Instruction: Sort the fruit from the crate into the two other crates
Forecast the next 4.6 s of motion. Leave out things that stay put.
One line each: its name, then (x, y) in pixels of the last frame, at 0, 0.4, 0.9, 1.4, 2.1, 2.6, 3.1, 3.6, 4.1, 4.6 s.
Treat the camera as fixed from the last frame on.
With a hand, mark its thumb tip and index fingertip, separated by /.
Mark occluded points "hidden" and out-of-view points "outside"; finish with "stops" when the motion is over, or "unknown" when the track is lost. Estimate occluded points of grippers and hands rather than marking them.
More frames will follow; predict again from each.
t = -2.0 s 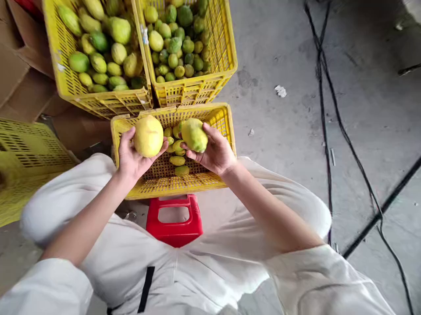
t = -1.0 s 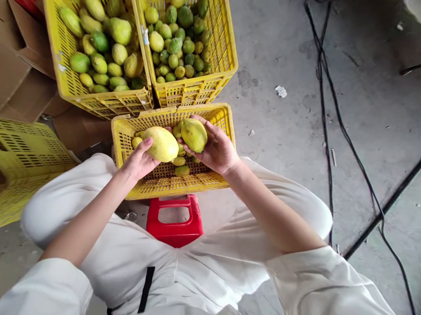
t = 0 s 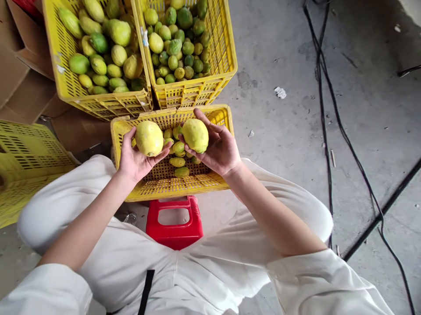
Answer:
smooth yellow lemon: (149, 138) (155, 141) (157, 139) (153, 144) (153, 143) (151, 145) (153, 140) (152, 141) (158, 142) (148, 142)
left hand: (135, 126)/(155, 130) (144, 129)/(156, 130) (144, 130)/(153, 128) (140, 128)/(156, 130) (137, 129)/(156, 128) (143, 133)/(153, 130) (137, 133)/(151, 126) (136, 133)/(150, 126) (143, 130)/(159, 130) (136, 128)/(155, 131)
right hand: (205, 121)/(192, 111) (195, 130)/(188, 129) (196, 130)/(197, 116) (197, 127)/(192, 126) (202, 126)/(190, 129) (196, 130)/(192, 128) (200, 123)/(193, 125) (202, 127)/(192, 120) (197, 127)/(189, 125) (192, 134)/(190, 124)

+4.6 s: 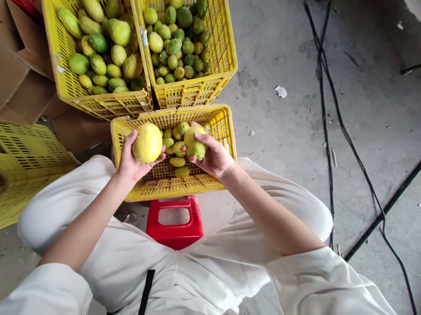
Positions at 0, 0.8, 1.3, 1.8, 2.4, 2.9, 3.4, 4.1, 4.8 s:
smooth yellow lemon: (147, 143) (158, 140) (153, 143) (152, 144) (152, 141) (158, 157) (159, 162) (141, 146) (100, 79)
yellow-green blotchy lemon: (195, 143) (192, 141) (186, 139) (192, 137) (190, 139) (193, 155) (170, 27) (175, 46) (175, 46)
left hand: (136, 129)/(155, 131) (143, 130)/(150, 126) (140, 128)/(156, 130) (140, 129)/(151, 126) (137, 131)/(153, 125) (159, 144)/(157, 145) (156, 148)/(154, 148) (136, 137)/(142, 133) (54, 98)/(89, 72)
right hand: (192, 134)/(189, 124) (193, 131)/(187, 127) (193, 134)/(186, 125) (200, 129)/(189, 122) (199, 130)/(187, 122) (192, 141)/(192, 143) (238, 83)/(204, 74) (263, 95)/(223, 87) (232, 112)/(205, 109)

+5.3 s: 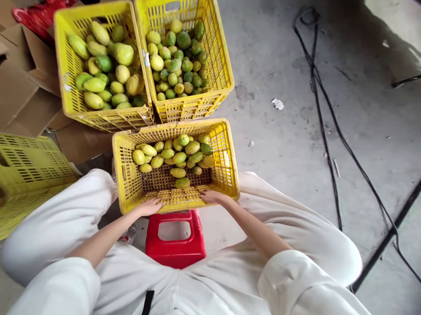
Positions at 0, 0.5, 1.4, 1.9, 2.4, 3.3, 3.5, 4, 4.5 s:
large ridged yellow-green lemon: (183, 183) (183, 183) (183, 183) (183, 183) (183, 183) (174, 183) (169, 178) (136, 183) (138, 165)
round green lemon with pale side: (197, 171) (197, 171) hidden hidden hidden hidden hidden (176, 191) (194, 156)
left hand: (167, 203)/(166, 200) (166, 200)/(165, 197) (166, 193)/(160, 186) (167, 196)/(163, 195) (169, 196)/(167, 193) (166, 175)/(169, 174) (160, 169)/(161, 169) (127, 161)/(144, 147) (129, 142)/(147, 141)

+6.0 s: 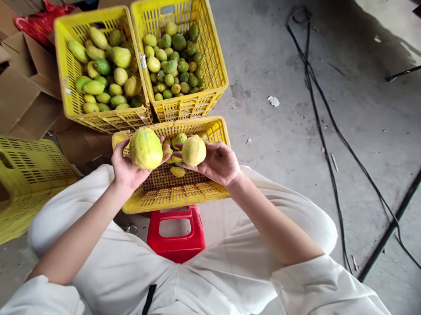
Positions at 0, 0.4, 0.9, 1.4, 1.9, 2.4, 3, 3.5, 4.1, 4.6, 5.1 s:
large ridged yellow-green lemon: (146, 149) (143, 151) (143, 149) (140, 153) (143, 149) (150, 148) (148, 150) (159, 149) (155, 149) (161, 143) (153, 148)
round green lemon with pale side: (193, 151) (202, 148) (209, 141) (199, 142) (193, 145) (192, 147) (197, 145) (197, 142) (198, 142) (198, 141) (189, 151)
left hand: (130, 136)/(150, 131) (129, 133)/(153, 131) (125, 133)/(148, 131) (127, 135)/(149, 134) (128, 136)/(149, 130) (136, 135)/(150, 135) (133, 133)/(154, 133) (146, 134)/(163, 137) (142, 136)/(148, 135) (144, 134)/(151, 134) (142, 139)/(147, 133)
right hand: (203, 141)/(189, 137) (203, 137)/(197, 137) (209, 130)/(200, 128) (208, 130)/(193, 131) (201, 135)/(186, 132) (197, 135)/(186, 136) (200, 134)/(193, 136) (195, 138)/(196, 128) (198, 135)/(199, 129) (197, 138)/(199, 126) (188, 150)/(190, 138)

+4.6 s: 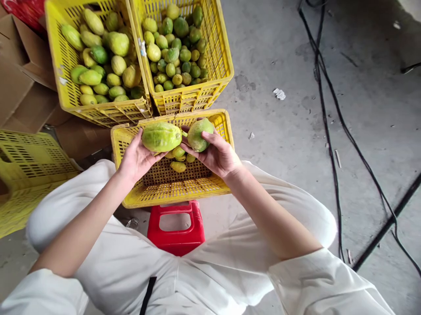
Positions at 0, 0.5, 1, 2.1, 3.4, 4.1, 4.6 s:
large ridged yellow-green lemon: (161, 137) (153, 142) (152, 150) (153, 142) (140, 132) (138, 132) (144, 133)
round green lemon with pale side: (201, 135) (191, 145) (196, 139) (190, 141) (197, 138) (198, 143) (201, 134)
left hand: (143, 127)/(151, 127) (142, 132)/(146, 126) (144, 132)/(154, 131) (140, 132)/(152, 128) (126, 122)/(132, 123) (122, 118)/(143, 123) (123, 115)/(148, 121)
right hand: (200, 132)/(201, 119) (190, 144)/(192, 132) (204, 137)/(200, 126) (198, 136)/(189, 126) (202, 136)/(194, 124) (194, 137)/(194, 133) (209, 119)/(194, 125)

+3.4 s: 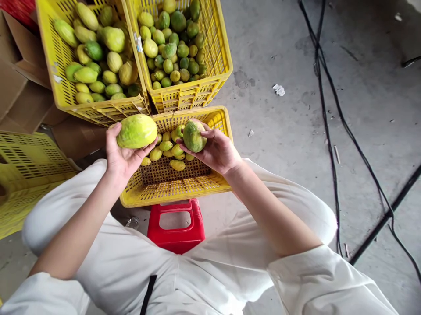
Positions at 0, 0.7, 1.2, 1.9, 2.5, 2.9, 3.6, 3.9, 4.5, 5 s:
large ridged yellow-green lemon: (137, 131) (135, 131) (141, 132) (133, 139) (140, 140) (140, 139) (151, 144) (160, 141) (156, 145) (156, 145)
round green lemon with pale side: (195, 136) (197, 141) (200, 132) (201, 133) (201, 132) (205, 130) (207, 136) (200, 132) (206, 130) (207, 137)
left hand: (122, 121)/(128, 121) (118, 116)/(140, 121) (118, 113)/(144, 119) (111, 118)/(143, 126) (119, 123)/(147, 124) (120, 123)/(147, 122) (139, 124)/(157, 130) (146, 134)/(158, 132) (146, 135)/(147, 127) (140, 128)/(147, 129)
right hand: (200, 134)/(192, 121) (191, 135)/(192, 130) (207, 117)/(192, 122) (210, 116)/(190, 123) (210, 115)/(192, 119) (216, 112)/(198, 115) (216, 109)/(200, 121) (214, 111)/(195, 117) (211, 113)/(197, 118) (207, 118)/(199, 119)

